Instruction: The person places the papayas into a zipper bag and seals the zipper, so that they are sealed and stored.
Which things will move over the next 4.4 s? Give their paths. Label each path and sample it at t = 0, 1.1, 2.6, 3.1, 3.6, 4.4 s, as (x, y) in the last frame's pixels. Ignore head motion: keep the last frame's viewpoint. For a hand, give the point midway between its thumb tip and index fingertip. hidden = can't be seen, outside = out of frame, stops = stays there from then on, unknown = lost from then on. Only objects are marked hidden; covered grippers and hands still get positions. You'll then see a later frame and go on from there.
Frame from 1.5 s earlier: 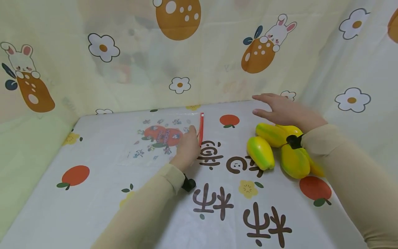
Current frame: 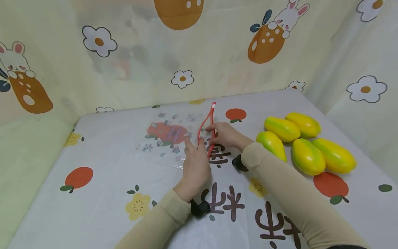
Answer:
yellow-green papaya: (303, 124) (303, 124) (302, 123) (305, 117) (277, 99) (207, 131)
right hand: (213, 136) (215, 137) (307, 122) (312, 114) (285, 98) (215, 127)

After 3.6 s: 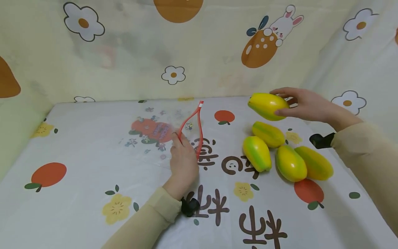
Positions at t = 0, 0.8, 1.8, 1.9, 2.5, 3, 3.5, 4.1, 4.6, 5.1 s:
yellow-green papaya: (268, 106) (197, 131) (189, 130) stops
yellow-green papaya: (315, 163) (315, 163) (315, 163) (315, 163) (315, 163) (315, 163) (315, 163) (315, 163) (321, 162) (335, 147)
right hand: (275, 105) (205, 128) (201, 129) (201, 128) (216, 123) (226, 127) (292, 124) (332, 159) (327, 162) (345, 147)

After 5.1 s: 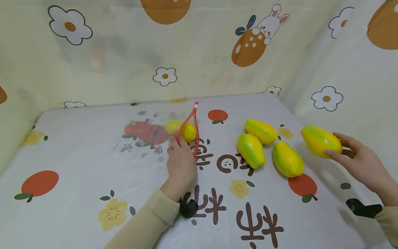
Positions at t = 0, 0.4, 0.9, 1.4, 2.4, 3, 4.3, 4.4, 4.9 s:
yellow-green papaya: (322, 141) (298, 109) (219, 121) (216, 128) (205, 129) (199, 129) (177, 132) (180, 132) (180, 132)
left hand: (191, 145) (191, 144) (191, 144) (193, 145) (192, 145) (193, 142) (194, 139) stops
right hand: (331, 140) (308, 111) (230, 120) (226, 126) (215, 127) (211, 127) (202, 125) (203, 125) (218, 121)

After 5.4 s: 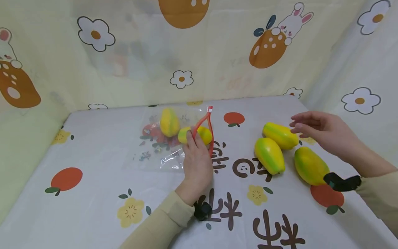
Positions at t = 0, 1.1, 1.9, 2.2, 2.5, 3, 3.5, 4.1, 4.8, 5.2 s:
yellow-green papaya: (312, 166) (316, 167) (319, 165) (334, 148) (314, 128) (242, 134) (229, 143) (228, 137) (214, 135) (209, 138)
right hand: (295, 123) (320, 160) (323, 162) (340, 149) (320, 130) (251, 132) (239, 140) (237, 135) (224, 132) (219, 135)

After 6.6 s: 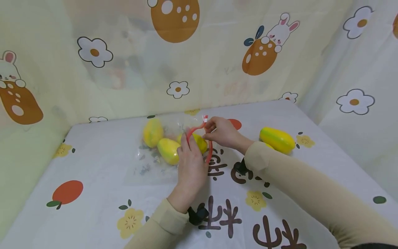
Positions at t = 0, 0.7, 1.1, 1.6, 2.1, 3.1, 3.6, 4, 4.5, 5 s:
yellow-green papaya: (277, 140) (277, 140) (277, 140) (278, 141) (278, 140) (234, 129) (218, 136) (212, 135) (210, 132) (210, 137)
right hand: (211, 132) (246, 125) (286, 118) (287, 133) (287, 137) (247, 126) (231, 133) (225, 133) (222, 131) (222, 138)

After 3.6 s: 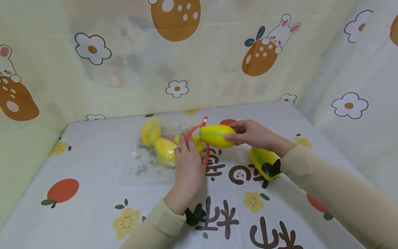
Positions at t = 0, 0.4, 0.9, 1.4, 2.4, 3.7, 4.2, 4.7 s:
yellow-green papaya: (218, 136) (212, 135) (209, 132) (209, 137) (195, 131) (186, 128) stops
right hand: (230, 134) (224, 134) (222, 131) (221, 139) (212, 132) (253, 128) (271, 144) (257, 147)

